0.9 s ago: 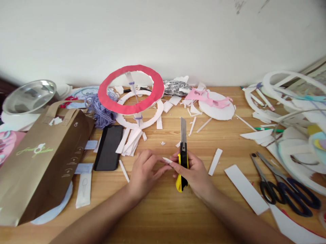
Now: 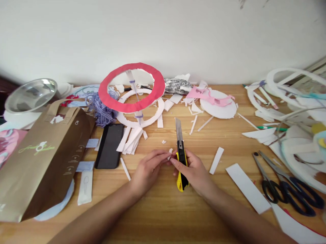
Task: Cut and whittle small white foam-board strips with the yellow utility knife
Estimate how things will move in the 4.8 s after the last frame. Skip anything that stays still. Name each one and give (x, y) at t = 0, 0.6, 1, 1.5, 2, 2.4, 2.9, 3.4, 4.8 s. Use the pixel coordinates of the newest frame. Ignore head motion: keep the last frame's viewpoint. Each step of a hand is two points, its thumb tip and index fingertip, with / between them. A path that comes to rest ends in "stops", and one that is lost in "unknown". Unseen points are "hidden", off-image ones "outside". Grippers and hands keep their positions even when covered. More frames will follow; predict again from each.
yellow and black utility knife: (181, 156) (180, 157) (180, 159) (179, 158) (178, 160) (176, 161) (176, 163) (180, 160) (177, 163)
small white foam-board strip: (170, 154) (169, 155) (170, 153) (170, 156) (168, 158) (166, 161) (168, 163) (172, 159) (168, 164)
left hand: (163, 160)/(173, 155) (168, 164)/(173, 157) (166, 165)/(173, 156) (167, 165)/(171, 161) (167, 165)/(167, 168) (165, 166)/(162, 173) (163, 169)/(163, 169) (167, 166)/(171, 159) (154, 149)/(149, 158)
right hand: (172, 160)/(173, 155) (172, 160)/(173, 157) (172, 158)/(171, 156) (170, 161)/(172, 159) (169, 163)/(171, 161) (168, 166)/(171, 165) (169, 169)/(170, 166) (169, 165)/(172, 162) (170, 169)/(170, 166)

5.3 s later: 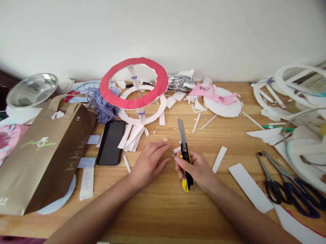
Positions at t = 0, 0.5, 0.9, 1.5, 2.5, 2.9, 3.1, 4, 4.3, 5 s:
yellow and black utility knife: (185, 155) (202, 142) (193, 142) (182, 143) (171, 150) (172, 149) (173, 148) (186, 139) (174, 150) (174, 150)
small white foam-board strip: (177, 150) (177, 149) (173, 155) (163, 146) (153, 138) (152, 145) (152, 145) (151, 140) (153, 141) (155, 143)
left hand: (166, 159)/(172, 145) (168, 164)/(178, 154) (169, 159)/(172, 147) (159, 150)/(162, 147) (155, 143)/(160, 140) (158, 145)/(156, 152) (158, 145)/(156, 152) (153, 142)/(154, 143) (153, 143)/(154, 149) (154, 145)/(156, 155)
right hand: (177, 156)/(179, 158) (191, 150)/(193, 138) unknown

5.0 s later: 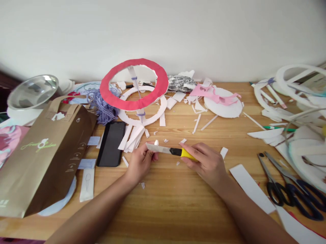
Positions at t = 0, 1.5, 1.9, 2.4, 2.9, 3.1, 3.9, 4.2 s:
small white foam-board strip: (156, 144) (149, 143) (155, 145) (156, 145) (156, 146) (156, 147) stops
left hand: (154, 146)/(156, 156) (149, 145)/(153, 150) (152, 148)/(152, 159) (153, 148)/(155, 158) (152, 150)/(159, 157) (154, 148)/(160, 159) (153, 150)/(155, 160) (151, 151)/(155, 160)

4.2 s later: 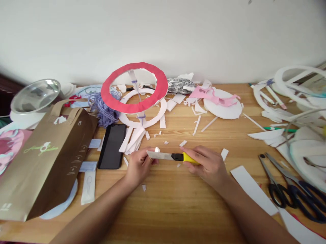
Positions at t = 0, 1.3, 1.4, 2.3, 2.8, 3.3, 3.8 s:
yellow and black utility knife: (176, 157) (197, 145) (203, 142) (189, 151) (187, 154) stops
small white foam-board strip: (157, 150) hidden hidden (173, 161) (172, 158) (173, 159) (174, 162)
left hand: (151, 152)/(156, 162) (157, 148)/(158, 153) (162, 152)/(164, 147) (173, 163)/(172, 159) (171, 163)/(171, 159) (172, 164)/(171, 162) (174, 166)/(173, 163)
right hand: (186, 159)/(180, 147) (197, 151)/(194, 138) (195, 148)/(194, 138) (175, 165)/(176, 162) (176, 163)/(174, 161) (178, 162)/(176, 162) (179, 165)/(177, 164)

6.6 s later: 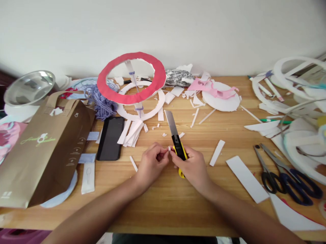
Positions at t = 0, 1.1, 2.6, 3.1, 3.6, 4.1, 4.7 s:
yellow and black utility knife: (177, 144) (175, 145) (184, 142) (188, 143) (186, 144) (173, 149) (172, 146)
small white foam-board strip: (170, 148) (169, 149) (172, 149) (173, 149) (169, 149) (153, 139) (153, 144)
left hand: (167, 153)/(167, 157) (167, 152)/(168, 155) (171, 152)/(169, 156) (171, 153)/(168, 149) (170, 154)/(167, 150) (155, 144)/(152, 146) (156, 150)/(146, 152)
right hand: (170, 152)/(170, 152) (169, 153)/(170, 154) (176, 146)/(177, 146) (175, 153)/(175, 150) (173, 153)/(173, 150) (179, 155)/(175, 143) (179, 151)/(176, 137)

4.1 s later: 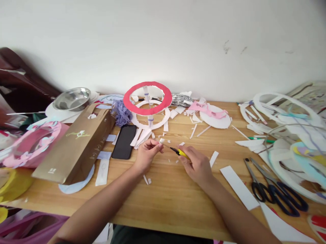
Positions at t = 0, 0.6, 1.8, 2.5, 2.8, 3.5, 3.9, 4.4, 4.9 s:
yellow and black utility knife: (176, 151) (175, 149) (174, 149) (178, 145) (176, 148) (177, 147) (183, 142) (181, 148) (179, 153)
small white foam-board strip: (161, 141) (162, 144) (158, 141) (160, 142) (159, 140) (158, 140) (157, 142) (166, 146) (172, 155)
left hand: (163, 144)/(160, 147) (165, 147)/(156, 151) (161, 144)/(158, 147) (161, 143)/(162, 148) (160, 142)/(160, 148) (159, 141)/(161, 146) (159, 141)/(161, 144) (167, 149)/(171, 150) (172, 157)/(175, 159)
right hand: (180, 156)/(178, 147) (181, 154)/(179, 142) (181, 154)/(178, 142) (185, 151)/(180, 141) (184, 153)/(177, 144) (184, 152)/(179, 144) (189, 147)/(185, 140) (180, 156)/(180, 143) (176, 156)/(176, 155)

